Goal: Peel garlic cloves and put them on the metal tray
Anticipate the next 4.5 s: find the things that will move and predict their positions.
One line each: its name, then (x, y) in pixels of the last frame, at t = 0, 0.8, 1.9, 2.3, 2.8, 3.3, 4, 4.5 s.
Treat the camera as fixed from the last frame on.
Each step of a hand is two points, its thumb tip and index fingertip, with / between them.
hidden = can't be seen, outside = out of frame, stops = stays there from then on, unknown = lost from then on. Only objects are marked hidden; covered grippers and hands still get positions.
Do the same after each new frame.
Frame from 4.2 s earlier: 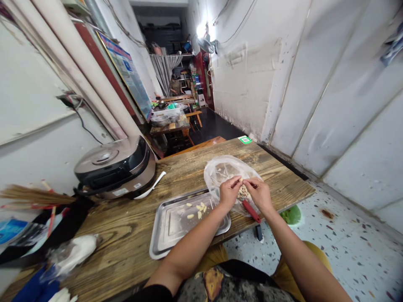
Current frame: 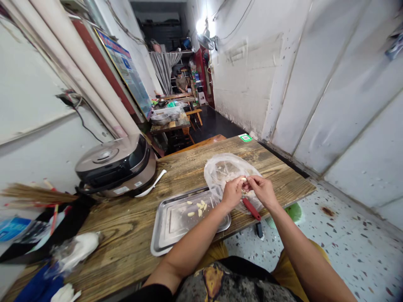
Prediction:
garlic clove: (244, 180) (242, 180) (227, 185) (237, 181) (238, 180) (239, 180) (247, 176) (241, 181)
left hand: (243, 180)/(248, 177) (240, 180)/(245, 182) (228, 188)/(230, 185) (236, 183)/(238, 179) (236, 180)/(239, 179) (236, 180)/(240, 180) (235, 183)/(237, 186) (239, 181)/(241, 181)
right hand: (247, 179)/(243, 181) (244, 182)/(241, 180) (240, 178)/(242, 179) (238, 182)/(238, 183) (240, 182)/(238, 179) (240, 182)/(239, 178) (247, 178)/(245, 179) (244, 183)/(240, 179)

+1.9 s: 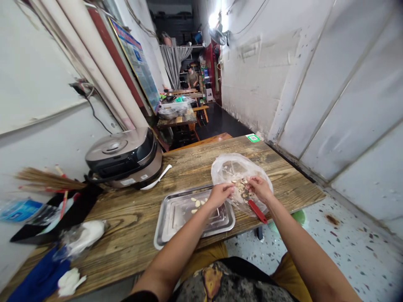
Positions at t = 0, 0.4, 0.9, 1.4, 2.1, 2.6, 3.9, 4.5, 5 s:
garlic clove: (234, 185) (244, 182) (245, 181) (246, 181) (255, 179) (248, 182) (248, 181) (247, 182) (244, 184)
left hand: (234, 189)/(236, 186) (243, 184)/(244, 181) (243, 182)/(246, 180) (243, 181)/(247, 181) (241, 184)/(243, 187) (245, 183)/(248, 183) (248, 183)/(247, 179) (247, 182)/(248, 180) (243, 185)/(245, 181)

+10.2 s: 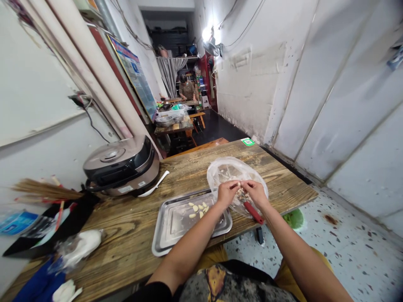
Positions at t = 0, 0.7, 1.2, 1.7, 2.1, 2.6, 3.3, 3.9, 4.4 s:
garlic clove: (240, 184) (237, 181) (241, 182) (237, 181) (233, 186) (236, 182) (209, 201) (204, 205) (204, 205)
garlic clove: hidden hidden hidden hidden hidden hidden (255, 185) (250, 187) (242, 180)
left hand: (240, 187)/(241, 181) (241, 183)/(239, 177) (240, 187)/(244, 179) (239, 182)/(240, 177) (235, 183)/(236, 180) (238, 184)/(237, 182) (210, 201)/(216, 198) (250, 191)/(253, 189) (243, 182)/(244, 183)
right hand: (242, 182)/(240, 186) (245, 183)/(245, 188) (244, 182)/(241, 186) (246, 180)/(244, 184) (247, 183)/(247, 189) unknown

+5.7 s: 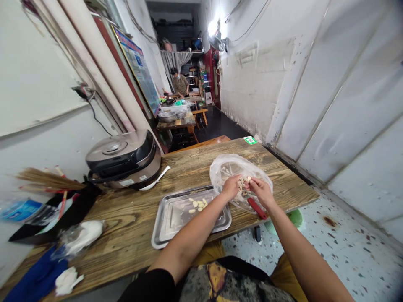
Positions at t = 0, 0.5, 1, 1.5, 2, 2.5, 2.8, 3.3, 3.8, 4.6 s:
left hand: (238, 182)/(243, 178) (243, 182)/(245, 181) (245, 185)/(248, 184) (244, 181)/(244, 180) (242, 182)/(244, 182) (243, 186)/(246, 189) (244, 184)/(247, 186) (241, 185)/(246, 182) (244, 184)/(247, 187) (244, 183)/(247, 182)
right hand: (250, 181)/(246, 180) (247, 183)/(243, 180) (247, 183)/(245, 187) (251, 183)/(252, 189) (246, 184)/(242, 181) stops

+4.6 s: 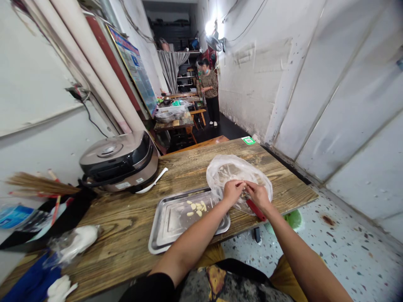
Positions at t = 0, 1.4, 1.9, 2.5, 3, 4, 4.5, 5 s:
left hand: (243, 184)/(246, 183) (245, 181)/(246, 187) (242, 184)/(244, 188) (240, 185)/(242, 188) (248, 182)/(251, 188) (247, 180)/(249, 183) (249, 184)/(251, 188) (250, 185)/(251, 189)

